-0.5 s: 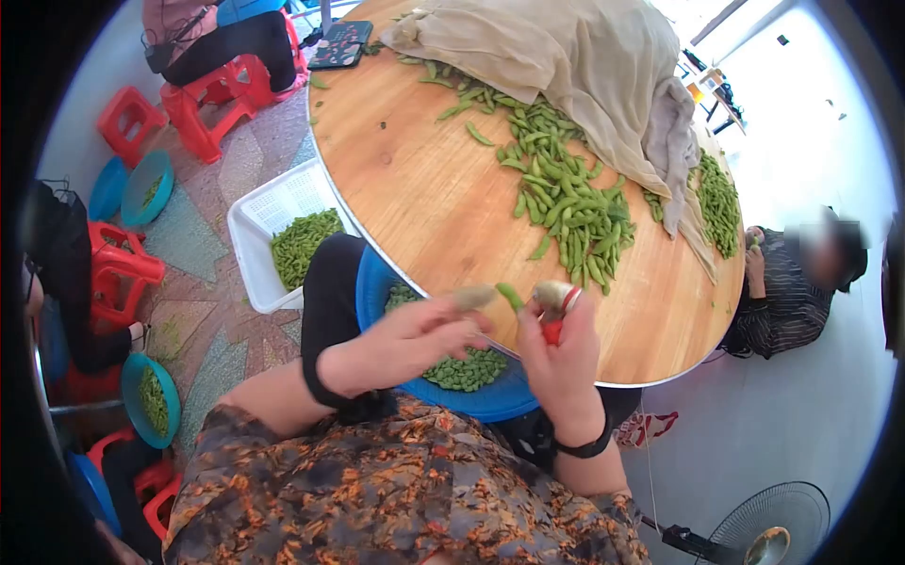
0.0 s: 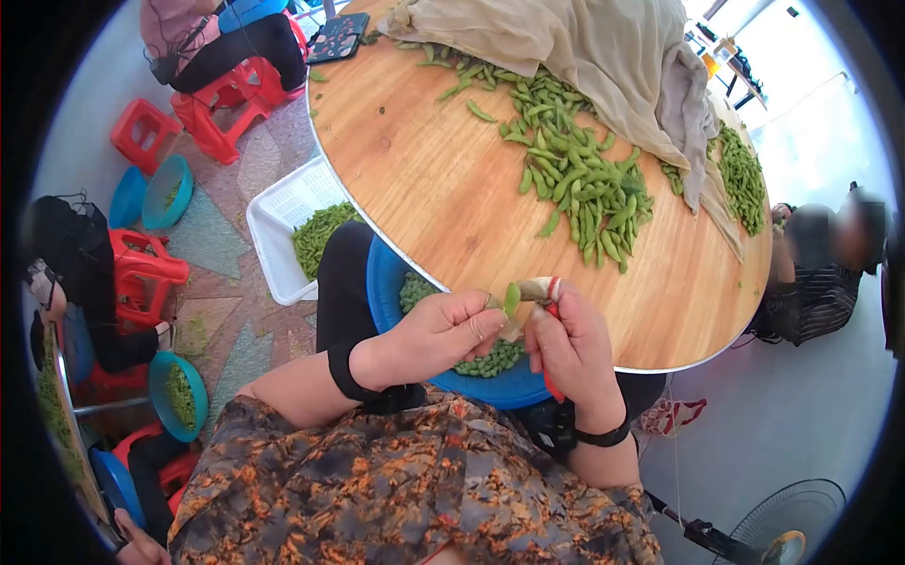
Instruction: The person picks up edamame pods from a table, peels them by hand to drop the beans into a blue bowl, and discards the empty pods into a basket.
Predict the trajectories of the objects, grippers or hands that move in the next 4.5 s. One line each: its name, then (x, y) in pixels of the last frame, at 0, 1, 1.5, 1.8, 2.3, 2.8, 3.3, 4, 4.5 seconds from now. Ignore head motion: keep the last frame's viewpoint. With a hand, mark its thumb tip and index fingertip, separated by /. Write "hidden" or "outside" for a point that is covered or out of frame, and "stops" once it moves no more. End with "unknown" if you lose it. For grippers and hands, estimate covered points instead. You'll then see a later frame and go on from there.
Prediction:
green edamame pod: (512, 299) (495, 331) (480, 334) (484, 342) (477, 357) (292, 180) hidden hidden hidden
green edamame pod: (550, 223) (550, 223) (550, 223) (550, 223) (550, 223) (550, 223) (523, 248) (508, 299) (496, 331)
small red-handled knife: (550, 356) (511, 387) (506, 351) (517, 361) (517, 364) (540, 323) (566, 274) (540, 355) (523, 378)
left hand: (499, 315)/(491, 340) (482, 349)/(458, 341) (468, 335)/(441, 353) (475, 348)/(447, 356) (465, 357)/(439, 360) (297, 235)/(289, 212) (476, 274)/(493, 243) (498, 318)/(467, 327) (481, 344)/(475, 367)
right hand: (539, 315)/(533, 299) (502, 335)/(493, 333) (479, 343)/(487, 327) (491, 356)/(508, 328) (501, 359)/(509, 338) (576, 233)/(585, 224) (528, 231)/(538, 211) (519, 316)/(513, 308) (505, 338)/(491, 329)

